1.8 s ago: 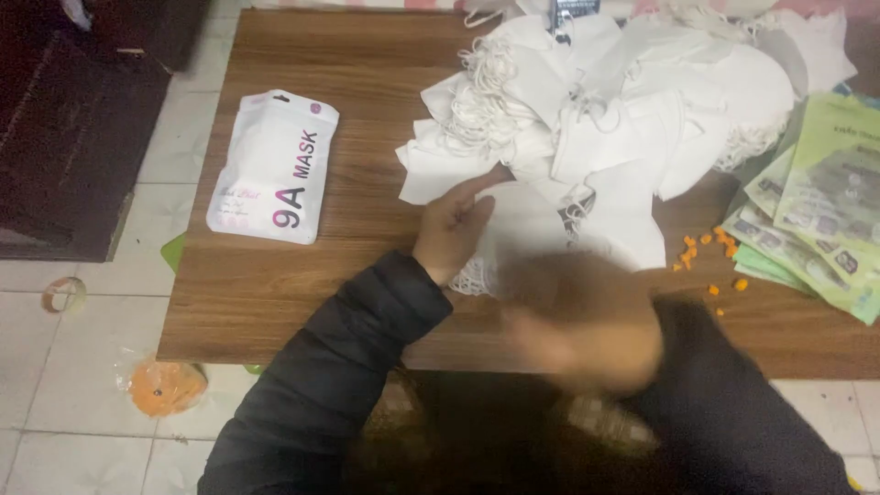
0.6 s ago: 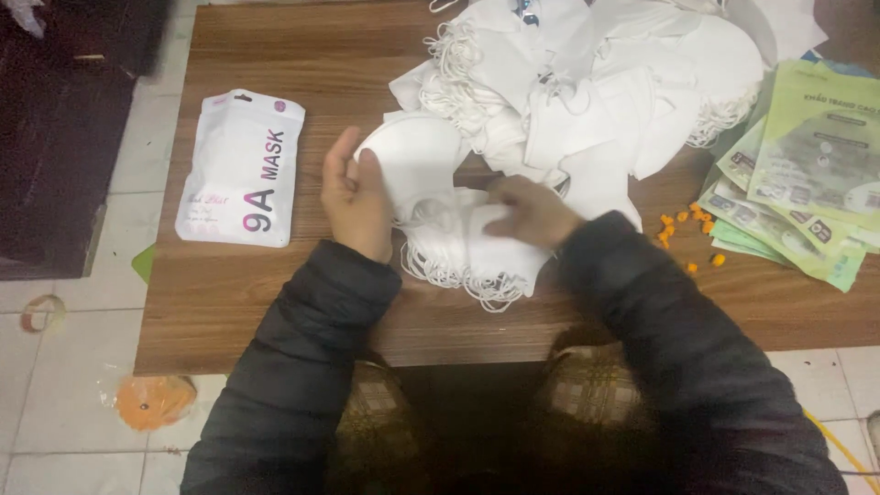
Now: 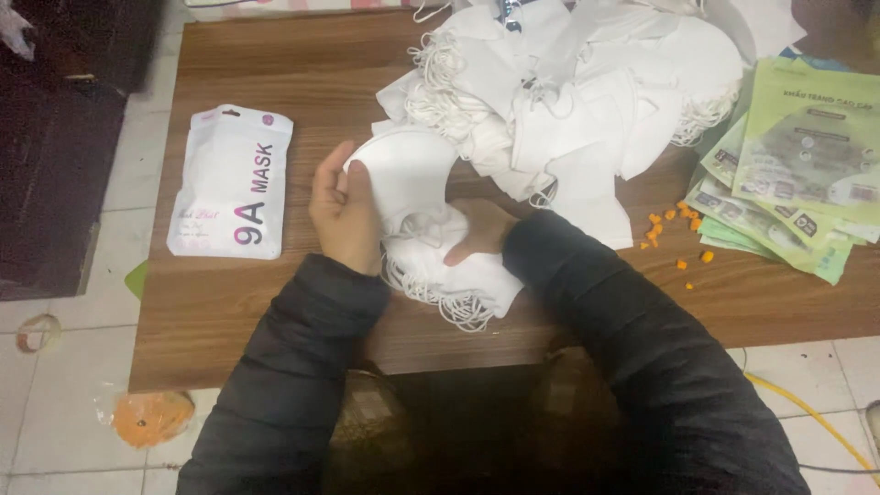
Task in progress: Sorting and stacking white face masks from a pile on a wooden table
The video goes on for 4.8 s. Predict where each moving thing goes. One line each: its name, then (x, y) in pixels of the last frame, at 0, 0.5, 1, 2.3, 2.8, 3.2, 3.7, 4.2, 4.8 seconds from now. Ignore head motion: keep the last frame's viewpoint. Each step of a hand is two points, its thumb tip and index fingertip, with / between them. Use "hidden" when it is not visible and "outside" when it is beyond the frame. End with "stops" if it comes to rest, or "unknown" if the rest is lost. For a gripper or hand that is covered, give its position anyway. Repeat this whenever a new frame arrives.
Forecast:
small stack of white masks: (406, 168) (437, 193) (466, 231) (472, 256) (415, 190) (344, 153) (366, 162) (411, 190) (430, 195)
thick bundle of white masks: (458, 268) (573, 184) (576, 173) (581, 162) stops
white face mask: hidden hidden (594, 177) (486, 243) hidden hidden hidden hidden hidden
white face mask: (402, 170) (402, 170) (402, 170) (402, 170) (415, 161) (426, 155) (452, 199) (486, 199) (492, 216)
left hand: (353, 166)/(345, 142) (394, 176)/(389, 148) (443, 201)/(442, 179) (473, 218)/(476, 206) (386, 179)/(345, 126) (319, 171)/(297, 135) (340, 175)/(327, 141) (385, 183)/(384, 158) (415, 193)/(416, 170)
right hand: (446, 267)/(443, 216) (574, 190)/(604, 133) (601, 184)/(610, 149) (475, 224)/(484, 186) (478, 179)/(473, 180) (400, 214)/(397, 189) (449, 252)/(442, 231) (494, 195)/(488, 179) (514, 183)/(495, 174)

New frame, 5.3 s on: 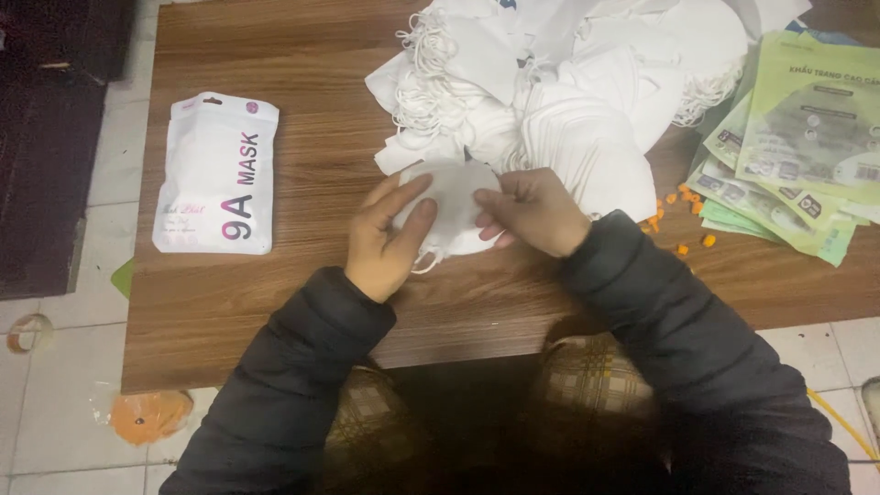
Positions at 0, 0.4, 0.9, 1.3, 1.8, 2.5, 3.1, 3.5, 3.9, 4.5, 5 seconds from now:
small stack of white masks: (440, 213) (447, 226) (436, 216) (376, 167) (389, 166) (397, 170) (401, 170) (419, 187) (420, 189) (414, 184) (406, 180)
white face mask: (457, 209) (451, 222) (439, 212) hidden hidden hidden hidden hidden hidden hidden hidden
white face mask: hidden hidden hidden (449, 211) (458, 223) (467, 249) (534, 134) (510, 169) (497, 177) (492, 193) (492, 193)
left hand: (433, 208)/(431, 181) (452, 210)/(452, 194) (415, 192)/(422, 193) (342, 165)/(347, 158) (357, 170)/(358, 160) (361, 170)/(365, 161) (364, 171)/(366, 162) (392, 182)/(396, 177) (393, 182)/(398, 178) (379, 177)/(386, 174) (367, 173)/(371, 170)
right hand: (477, 195)/(479, 211) (464, 221)/(472, 226) (461, 214)/(467, 176) (471, 257)/(466, 237) (425, 280)/(395, 256) (447, 248)/(444, 218) (560, 99)/(570, 104) (537, 146)/(531, 112) (525, 148)/(517, 134) (506, 159)/(507, 158) (511, 164)/(511, 166)

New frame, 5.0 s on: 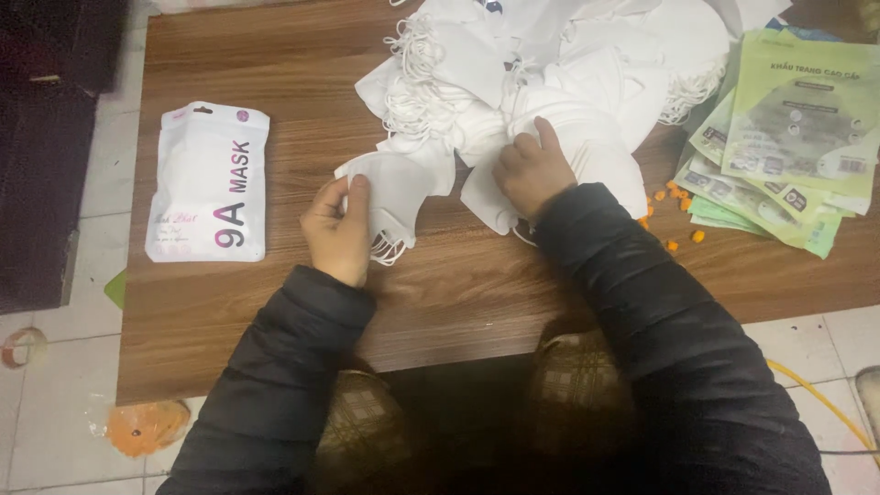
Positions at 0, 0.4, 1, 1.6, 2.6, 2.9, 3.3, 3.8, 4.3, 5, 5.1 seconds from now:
small stack of white masks: (401, 186) (401, 187) (393, 193) (419, 230) (387, 195) (385, 193) (420, 219) (381, 186) (385, 187) (428, 224) (429, 230)
white face mask: hidden (529, 139) (473, 190) (449, 216) (455, 178) (462, 151) (431, 208) hidden hidden hidden hidden
white face mask: hidden hidden hidden hidden (483, 246) (483, 246) (483, 246) (473, 230) (471, 243) (462, 240) (461, 239)
left hand: (362, 180)/(366, 177) (365, 181)/(370, 180) (368, 180)/(373, 179) (392, 189)/(409, 193) (345, 176)/(358, 174) (345, 178)/(355, 176) (379, 180)/(392, 182) (338, 168)/(345, 166) (343, 171)/(350, 168) (404, 193)/(408, 190) (410, 197)/(417, 195)
right hand: (505, 167)/(505, 169) (499, 172)/(498, 169) (493, 147)/(493, 141) (462, 183)/(463, 180) (490, 170)/(485, 159) (500, 147)/(494, 133) (457, 197)/(452, 192) (483, 196)/(483, 184) (478, 221)/(478, 196) (460, 215)/(455, 204) (460, 212)/(457, 201)

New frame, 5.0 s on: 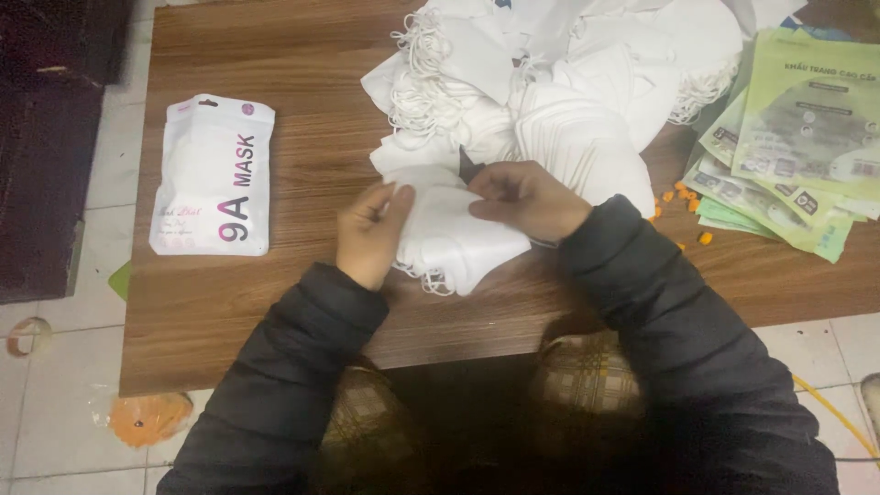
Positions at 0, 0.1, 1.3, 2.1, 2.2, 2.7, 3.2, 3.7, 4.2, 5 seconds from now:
small stack of white masks: (433, 220) (434, 226) (437, 237) (435, 241) (435, 240) (446, 236) (452, 240) (459, 242) (468, 240) (482, 197)
white face mask: (467, 237) (466, 236) (451, 237) (444, 232) (444, 231) (468, 236) (462, 237) hidden hidden hidden
white face mask: hidden hidden hidden hidden hidden hidden hidden (594, 171) (602, 178) (486, 194)
left hand: (409, 189)/(414, 185) (415, 193)/(422, 191) (412, 192)/(423, 195) (402, 191)/(415, 196) (403, 192)/(414, 197) (406, 190)/(415, 193) (427, 212)/(415, 172) (430, 220)/(438, 207) (446, 223)/(453, 213) (456, 191)/(463, 169)
right hand: (466, 211)/(460, 200) (465, 208)/(463, 198) (452, 212)/(453, 205) (443, 221)/(442, 186) (441, 223)/(444, 195) (464, 199)/(466, 185) (512, 153)/(510, 142) (606, 188)/(621, 147) (627, 153)/(633, 146) (577, 177)/(592, 143)

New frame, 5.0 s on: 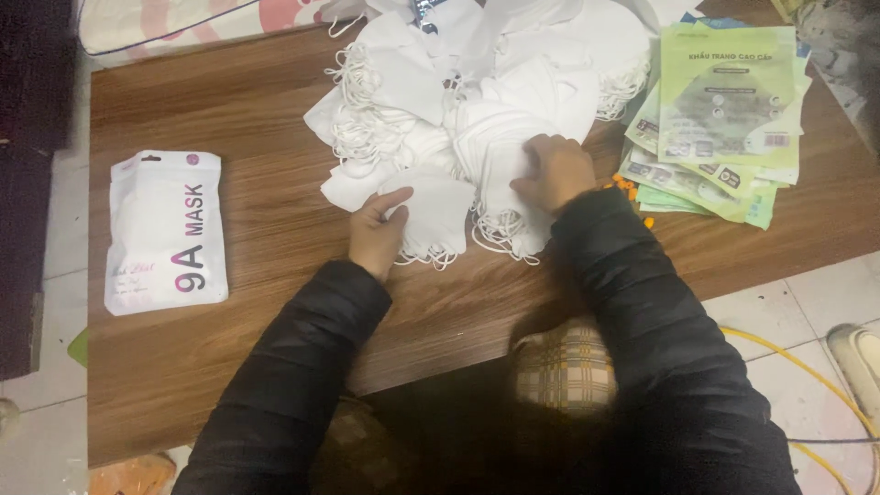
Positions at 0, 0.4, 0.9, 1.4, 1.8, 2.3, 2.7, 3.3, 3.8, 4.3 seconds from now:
white face mask: (520, 172) (478, 185) (432, 214) hidden hidden hidden hidden hidden hidden hidden
white face mask: hidden hidden hidden hidden hidden hidden (530, 184) (520, 176) (519, 174) (482, 158)
small orange snack piece: hidden hidden hidden hidden (593, 193) (497, 367) hidden hidden hidden hidden
left hand: (404, 211)/(408, 189) (414, 199)/(413, 193) (416, 202)/(415, 204) (399, 200)/(403, 200) (401, 199)/(405, 198) (399, 203)/(410, 206) (402, 206)/(406, 206) (390, 199)/(397, 189) stops
right hand: (518, 182)/(527, 148) (487, 184)/(492, 168) (517, 170)/(512, 153) (598, 205)/(592, 202) (595, 198)/(595, 191) (505, 360)/(490, 346) (461, 250)/(453, 240) (522, 176)/(529, 145) (520, 171)/(527, 146) (490, 156)/(496, 127)

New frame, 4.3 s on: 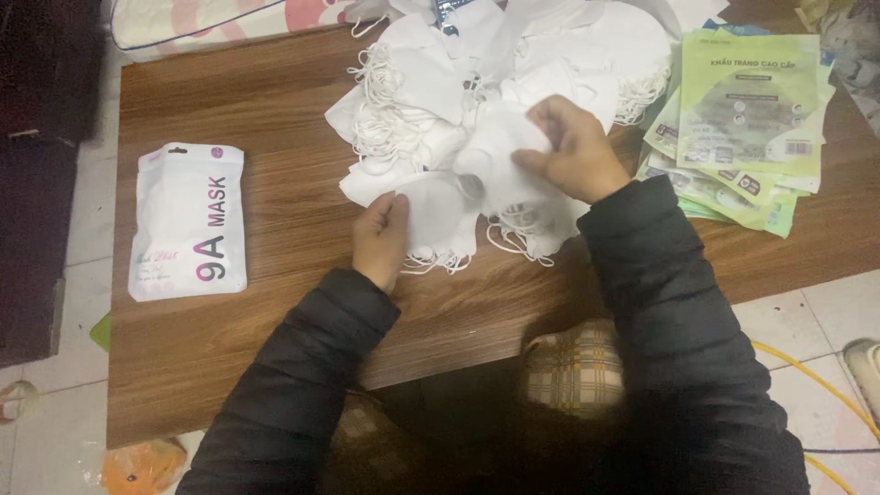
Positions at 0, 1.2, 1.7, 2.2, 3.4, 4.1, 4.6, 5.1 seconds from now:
white face mask: (502, 158) (452, 223) hidden hidden hidden hidden hidden hidden
white face mask: hidden hidden (533, 174) (508, 164) (445, 220) hidden hidden hidden
left hand: (402, 197)/(410, 192) (421, 205)/(429, 200) (413, 200)/(419, 195) (404, 198)/(411, 191) (424, 205)/(429, 198) stops
right hand: (510, 156)/(518, 127) (471, 175)/(466, 170) (528, 167)/(537, 136) (519, 138)/(527, 127) (476, 176)/(473, 168) (527, 167)/(532, 134) (534, 169)/(532, 140) (552, 181)/(559, 150)

